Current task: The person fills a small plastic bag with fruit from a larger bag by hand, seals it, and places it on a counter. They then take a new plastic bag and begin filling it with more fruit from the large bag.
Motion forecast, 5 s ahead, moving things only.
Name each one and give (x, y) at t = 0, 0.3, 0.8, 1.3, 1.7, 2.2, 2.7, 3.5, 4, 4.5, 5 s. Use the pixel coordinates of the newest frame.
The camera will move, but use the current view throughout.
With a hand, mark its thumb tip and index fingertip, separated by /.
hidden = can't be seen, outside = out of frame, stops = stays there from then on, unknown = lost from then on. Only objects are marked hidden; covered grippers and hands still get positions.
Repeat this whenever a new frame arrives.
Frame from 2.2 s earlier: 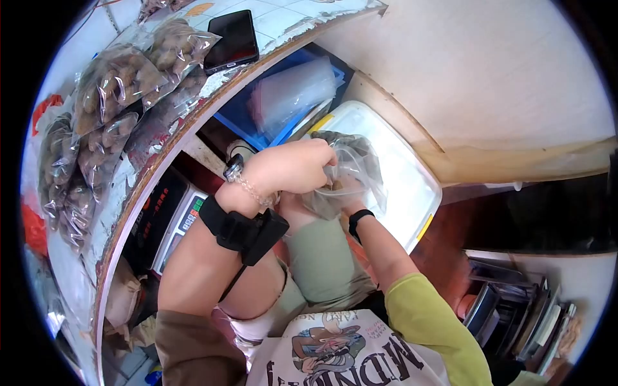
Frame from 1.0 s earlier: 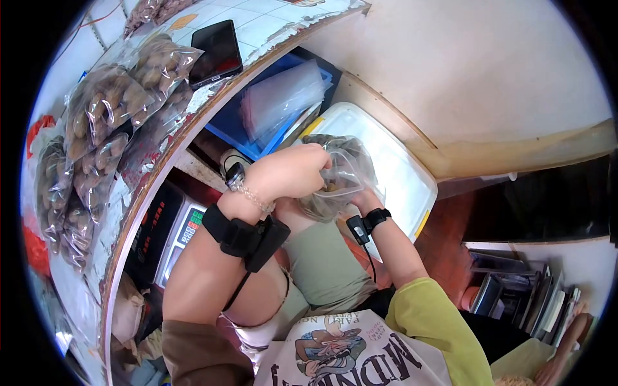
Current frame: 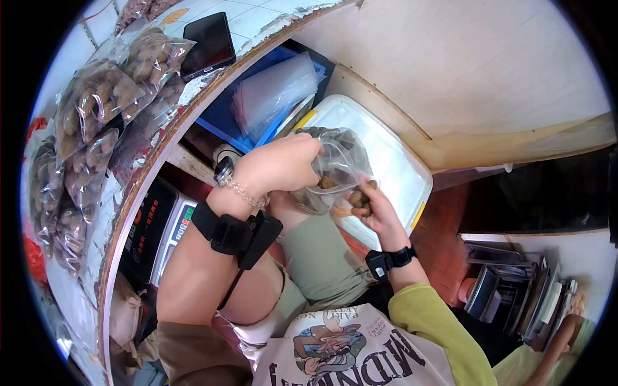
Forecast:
small clear zip bag of fruit: (323, 183) (324, 183) (315, 187) (327, 183) (328, 173) (326, 172) (332, 170) (331, 167) (324, 171) (308, 177) (292, 185)
handful of green-brown fruit: (361, 198) (388, 166) (332, 149) (345, 139) (355, 131) hidden hidden hidden hidden hidden hidden
single small green-brown fruit: hidden hidden hidden hidden hidden (400, 167) (400, 167) (390, 128) (407, 129) hidden hidden
left hand: (304, 170)/(318, 152) (306, 172)/(318, 149) (307, 165)/(305, 159) (320, 168)/(324, 145) (318, 165)/(319, 138) (312, 168)/(318, 139) (308, 169)/(326, 142) (310, 169)/(325, 144) (301, 174)/(314, 153) (282, 138)/(296, 138) (261, 151)/(285, 147)
right hand: (363, 175)/(352, 174) (379, 152)/(370, 142) (314, 157)/(311, 139) (339, 153)/(334, 148) (352, 96)/(348, 92) (364, 114)/(354, 110) (381, 153)/(376, 138) (369, 140)/(373, 138) (350, 162)/(347, 146) (350, 176)/(349, 172) (350, 169)/(347, 164)

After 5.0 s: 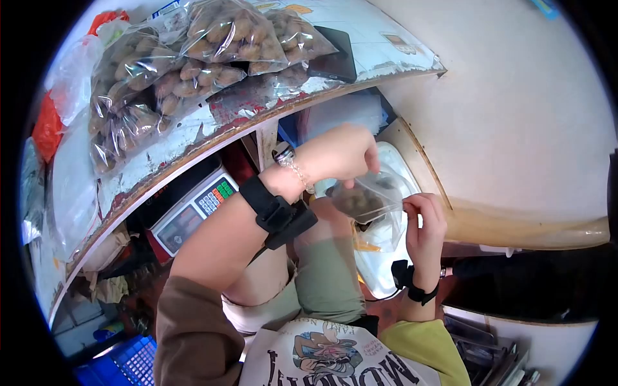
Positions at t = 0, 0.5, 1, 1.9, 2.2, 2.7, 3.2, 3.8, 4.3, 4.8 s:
small clear zip bag of fruit: (363, 198) (355, 207) (371, 205) (375, 203) (374, 204) (374, 203) (371, 205) stops
left hand: (354, 161)/(369, 167) (344, 184)/(348, 186) (359, 185)/(366, 180) (359, 184)/(365, 180) (358, 184)/(365, 180) (358, 180)/(368, 177) (352, 184)/(361, 180) (349, 182)/(359, 179) (354, 181)/(363, 179) (349, 185)/(361, 180)
right hand: (408, 203)/(410, 198) (390, 218)/(390, 213) (363, 209)/(368, 196) (359, 191)/(377, 171) (354, 190)/(369, 173) (350, 195)/(364, 178) (350, 209)/(355, 206) (352, 207)/(354, 203) (370, 188)/(368, 189) (391, 218)/(388, 215)

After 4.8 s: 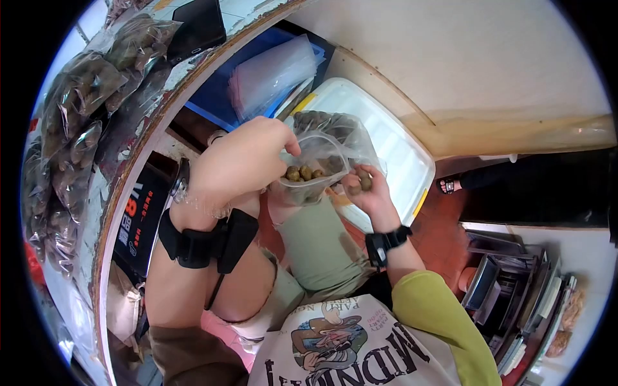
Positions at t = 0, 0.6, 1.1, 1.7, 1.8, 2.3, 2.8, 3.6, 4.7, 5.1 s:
handful of green-brown fruit: (361, 180) (361, 138) (349, 129) hidden hidden hidden hidden hidden hidden hidden
left hand: (274, 159)/(290, 144) (293, 166)/(309, 142) (294, 162)/(309, 137) (287, 165)/(301, 147) (287, 162)/(300, 143) (288, 161)/(299, 146) (289, 163)/(299, 143) (288, 156)/(299, 139) (286, 158)/(294, 142) (283, 157)/(294, 143)
right hand: (361, 162)/(356, 161) (375, 102)/(371, 92) (369, 111)/(356, 99) (411, 134)/(388, 115) (415, 176)/(391, 168) (319, 165)/(322, 153) (324, 179)/(327, 162) (327, 174)/(326, 168) (326, 156)/(333, 138) (337, 149)/(337, 139)

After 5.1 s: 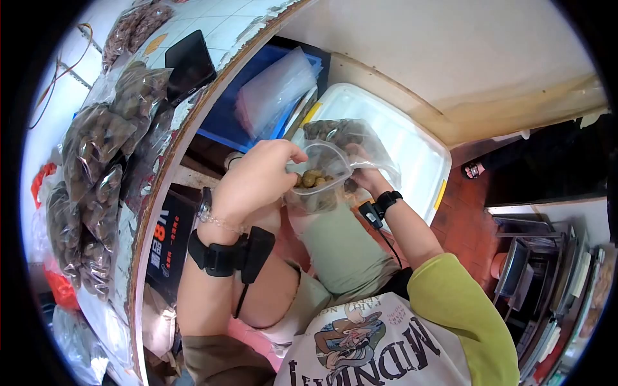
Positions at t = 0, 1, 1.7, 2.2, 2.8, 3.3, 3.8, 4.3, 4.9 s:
small clear zip bag of fruit: (317, 179) (315, 179) (313, 183) (307, 187) (310, 186) (302, 200) (303, 198) stops
handful of green-brown fruit: (353, 178) (367, 189) (340, 127) (325, 136) (337, 145) (325, 173) (324, 165) (322, 163) (328, 152)
left hand: (287, 173)/(296, 158) (288, 178)/(303, 155) (299, 178)/(307, 151) (299, 179)/(308, 155) (300, 177)/(305, 158) (300, 186)/(305, 160) (300, 182)/(300, 170) (298, 182)/(300, 171) (297, 180)/(299, 161)
right hand: (347, 154)/(346, 144) (372, 175)/(367, 170) (339, 121)/(346, 108) (328, 134)/(330, 121) (333, 167)/(325, 151) (339, 191)/(323, 180) (338, 181)/(314, 175) (334, 176)/(303, 171) (332, 170)/(321, 160)

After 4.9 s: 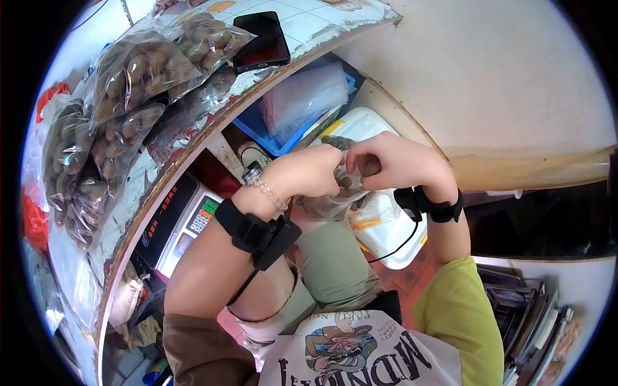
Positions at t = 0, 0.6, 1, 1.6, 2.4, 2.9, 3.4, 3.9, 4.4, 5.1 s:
small clear zip bag of fruit: (333, 198) (341, 193) (341, 195) (336, 197) (335, 198) (331, 203) (332, 203) (332, 202) (331, 200) (343, 188)
handful of green-brown fruit: (369, 166) (378, 163) (373, 166) (368, 165) (373, 162) (356, 172) (352, 178) (354, 180) (356, 182) hidden
left hand: (332, 183)/(335, 167) (332, 186)/(342, 162) (329, 188)/(340, 166) (342, 186)/(344, 166) (333, 184)/(342, 163) (339, 183)/(340, 168) (344, 187)/(340, 179) (337, 187)/(334, 176) (335, 185)/(338, 173) (330, 182)/(342, 163)
right hand: (369, 183)/(359, 171) (382, 134)/(373, 134) (377, 138)/(369, 138) (376, 139)/(372, 138) (385, 145)/(379, 143) (364, 151)/(359, 149) (357, 161)/(352, 159) (351, 163)/(348, 154) (370, 155)/(359, 152) (420, 157)/(415, 145)

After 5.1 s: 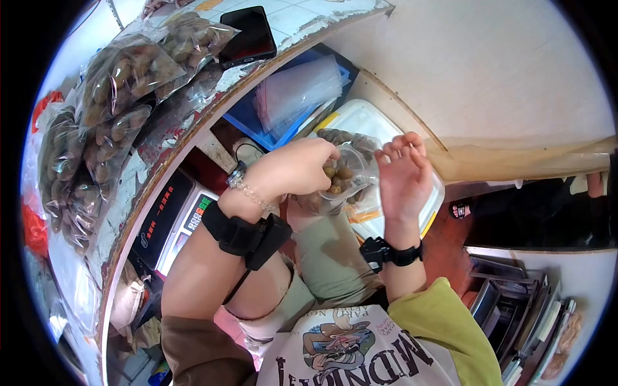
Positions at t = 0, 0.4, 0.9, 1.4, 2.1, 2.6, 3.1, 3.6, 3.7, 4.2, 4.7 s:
small clear zip bag of fruit: (336, 181) (343, 185) (342, 178) (343, 180) (345, 183) (346, 183) (350, 183) (348, 183) stops
left hand: (322, 176)/(334, 156) (324, 176)/(348, 156) (318, 182)/(340, 167) (314, 177)/(327, 166) (316, 176)/(329, 165) (314, 180)/(328, 170) stops
right hand: (415, 147)/(410, 135) (387, 190)/(381, 194) (350, 176)/(348, 166) (341, 159)/(359, 134) (347, 171)/(348, 148) (347, 170)/(353, 152) (347, 176)/(342, 157) (352, 169)/(346, 159) (350, 159)/(346, 150) (355, 154)/(355, 148) (361, 160)/(358, 159)

